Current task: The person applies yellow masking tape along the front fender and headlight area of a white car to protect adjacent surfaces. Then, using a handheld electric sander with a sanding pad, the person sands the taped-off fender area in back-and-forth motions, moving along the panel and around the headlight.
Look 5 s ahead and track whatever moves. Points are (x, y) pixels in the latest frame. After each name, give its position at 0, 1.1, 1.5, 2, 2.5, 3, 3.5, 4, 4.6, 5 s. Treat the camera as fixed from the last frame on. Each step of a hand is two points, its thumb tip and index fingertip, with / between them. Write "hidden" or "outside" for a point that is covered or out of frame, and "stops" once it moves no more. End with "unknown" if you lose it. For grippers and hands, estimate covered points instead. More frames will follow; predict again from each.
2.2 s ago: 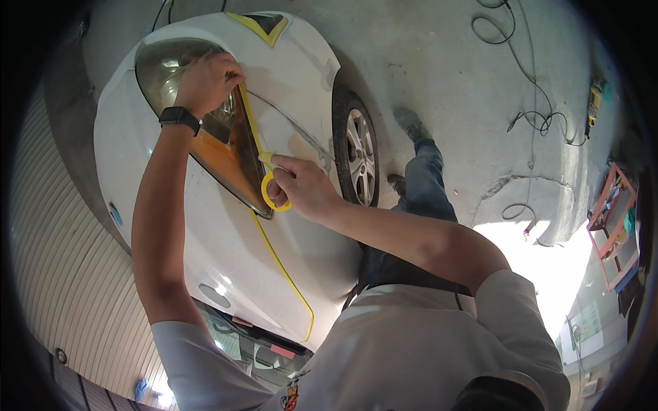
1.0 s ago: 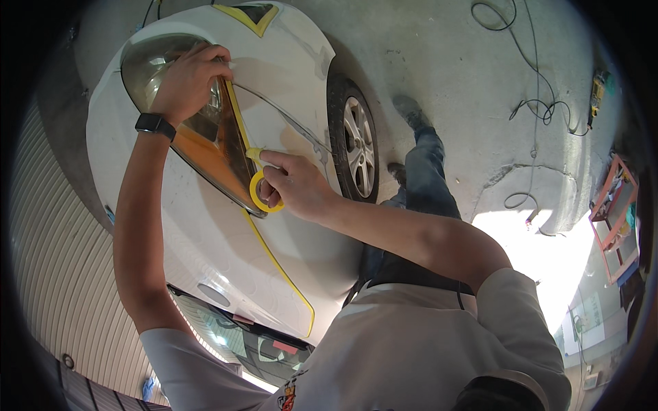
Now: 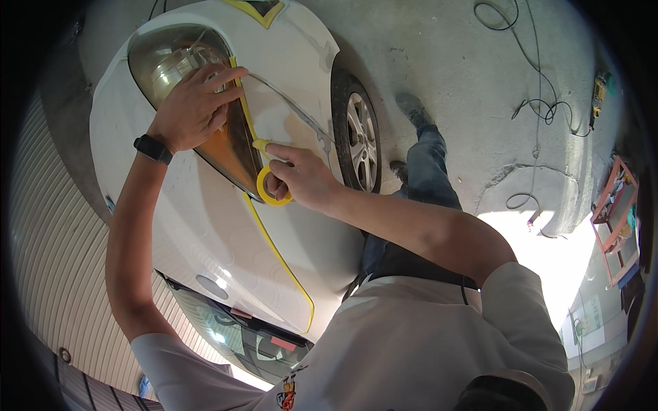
yellow masking tape roll: (275, 185) (295, 277) (294, 275) (281, 277) (252, 270) (207, 237) (209, 235) (211, 214) (209, 179) (173, 6)
left hand: (220, 104)/(236, 91) (238, 161)/(251, 147) (249, 194)/(259, 183) (236, 190)/(261, 171) (230, 217)/(224, 209) (208, 189)/(225, 200) (232, 230)/(219, 232) (326, 189)/(277, 189) (292, 178)/(259, 178) (287, 172)/(266, 169)
right hand: (271, 167)/(266, 151) (286, 227)/(277, 210) (284, 225)/(273, 208) (270, 228)/(266, 215) (262, 218)/(255, 208) (275, 204)/(279, 169) (218, 216)/(222, 189) (219, 198)/(224, 180) (208, 172)/(219, 155) (116, 45)/(145, 39)

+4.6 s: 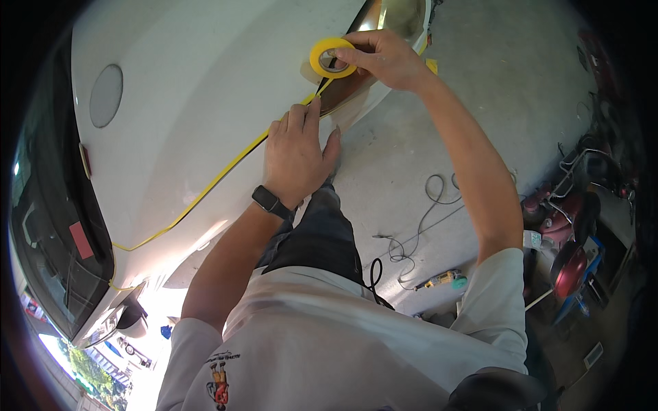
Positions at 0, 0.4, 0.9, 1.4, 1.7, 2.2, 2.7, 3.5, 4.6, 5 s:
yellow masking tape roll: (333, 59) (483, 48) (261, 197) (58, 199) stops
red and grey handheld sander: hidden hidden hidden (425, 40) (425, 40) (425, 40) (425, 40) (424, 40) (575, 103) (567, 204)
pink sanding sponge with yellow backing: hidden hidden hidden hidden hidden hidden (455, 35) hidden (548, 116) (540, 185)
left hand: (333, 133)/(319, 101) (335, 125)/(324, 103) (227, 209)/(259, 171) (71, 182)/(55, 180) (82, 207)/(72, 219) (276, 204)/(276, 182) (418, 125)/(421, 113) (411, 50)/(414, 40) (554, 87)/(549, 107) (552, 206)/(553, 142)
right hand: (334, 54)/(334, 56) (501, 39)/(485, 46) (269, 257)/(250, 237) (331, 273)/(342, 250) (386, 281)/(397, 263) (400, 258)/(395, 253) (465, 220)/(456, 217) (494, 149)/(493, 143) (563, 128)/(553, 88) (574, 190)/(558, 162)

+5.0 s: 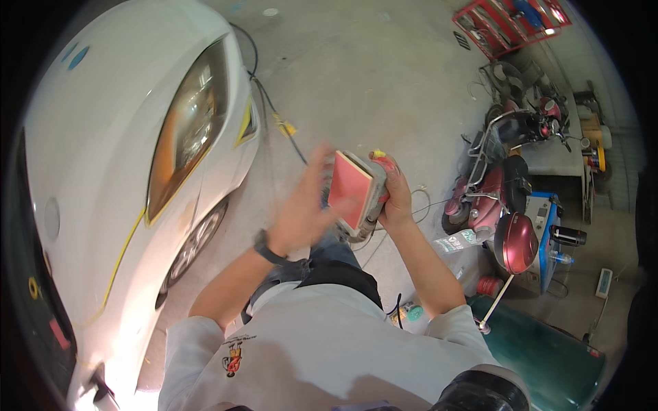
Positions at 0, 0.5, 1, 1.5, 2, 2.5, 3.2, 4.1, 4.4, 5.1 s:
red and grey handheld sander: (370, 191) (340, 369) outside outside outside outside outside outside outside outside
pink sanding sponge with yellow backing: (349, 191) (316, 364) outside outside outside outside (103, 358) hidden hidden hidden
left hand: (352, 205)/(322, 144) (331, 374)/(307, 339) outside outside/(157, 410) outside outside (112, 361)/(88, 352) (284, 356)/(301, 348) (323, 371)/(337, 364) (371, 410)/(372, 410)
right hand: (388, 170)/(373, 156) (350, 363)/(348, 308) outside/(371, 400) outside outside outside outside/(310, 402) outside outside outside

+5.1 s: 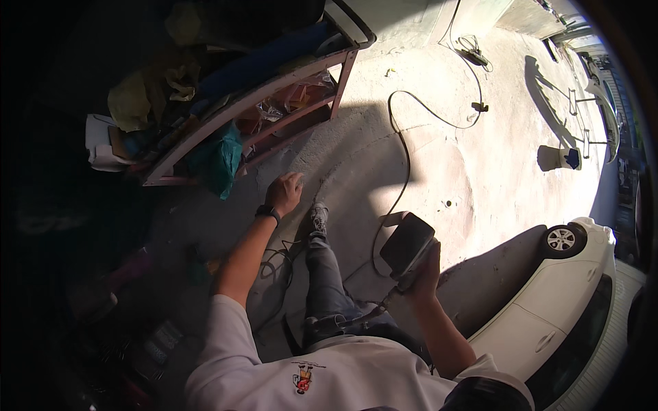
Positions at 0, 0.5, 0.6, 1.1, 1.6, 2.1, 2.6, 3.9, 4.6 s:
red and grey handheld sander: (410, 248) (420, 264) (416, 264) (404, 237) (396, 376) outside outside outside outside
yellow-backed sanding pad: hidden hidden hidden (262, 182) (357, 396) outside outside outside outside
left hand: (301, 185)/(301, 174) (248, 127)/(241, 125) (250, 131)/(244, 124) (240, 166)/(268, 158) (382, 401)/(331, 389) outside outside outside outside
right hand: (441, 242)/(415, 231) (444, 263)/(424, 253) (440, 261)/(421, 252) (428, 230)/(413, 223) (399, 389)/(393, 350) outside outside outside outside

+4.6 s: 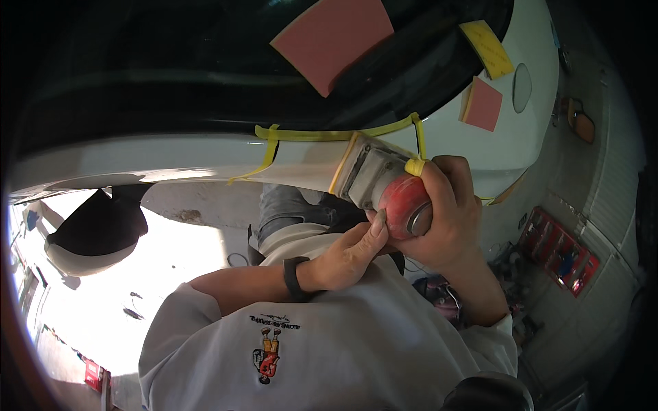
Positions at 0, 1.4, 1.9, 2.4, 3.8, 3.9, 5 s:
red and grey handheld sander: (387, 189) (409, 214) (410, 191) (411, 182) (389, 169) (382, 163) (359, 178)
yellow-backed sanding pad: (342, 163) (382, 174) (389, 147) (385, 140) (325, 166) (316, 167) (291, 189)
left hand: (380, 218)/(409, 205) (398, 245)/(391, 280) (397, 232)/(391, 267) (401, 226)/(402, 263) (420, 299)/(453, 234) (418, 302)/(450, 222) (389, 334)/(433, 240)
right hand: (376, 216)/(417, 159) (393, 236)/(446, 193) (393, 210)/(439, 167) (397, 212)/(441, 165) (399, 206)/(394, 122) (394, 205)/(380, 110) (371, 213)/(345, 118)

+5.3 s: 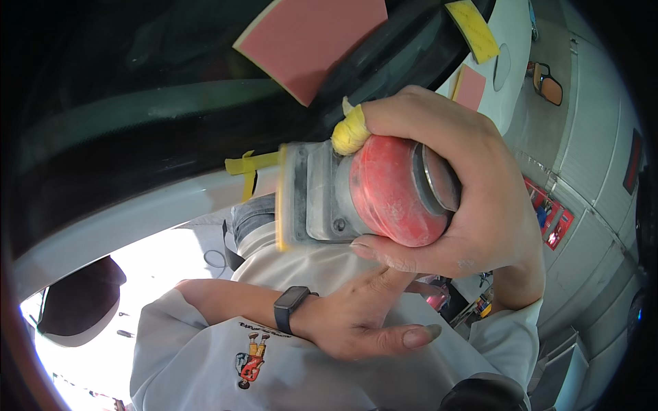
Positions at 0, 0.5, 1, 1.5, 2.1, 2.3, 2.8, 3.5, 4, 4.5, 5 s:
red and grey handheld sander: (365, 193) (410, 187) (429, 182) (405, 206) (363, 163) (322, 164) (289, 179) (286, 192) (275, 192) (270, 190) (296, 191)
yellow-backed sanding pad: (281, 198) (351, 177) (381, 153) (384, 175) (366, 124) (317, 118) (309, 132) (305, 146) (297, 148) (294, 144) (313, 144)
left hand: (417, 353)/(442, 248) (442, 306)/(461, 245) (438, 296)/(452, 247) (405, 269)/(404, 264) (346, 188)/(344, 176) (284, 197)/(299, 156) (233, 189)/(293, 177) (254, 188)/(303, 179) (234, 184)/(284, 175) (233, 183)/(284, 175) (255, 188)/(311, 170)
right hand: (388, 236)/(370, 136) (416, 218)/(425, 147) (418, 209)/(452, 150) (393, 221)/(431, 191) (340, 184)/(398, 168) (296, 199)/(353, 180) (276, 209)/(281, 209) (273, 212)/(274, 214) (262, 207)/(262, 209) (264, 210)/(261, 211) (278, 209)/(285, 208)

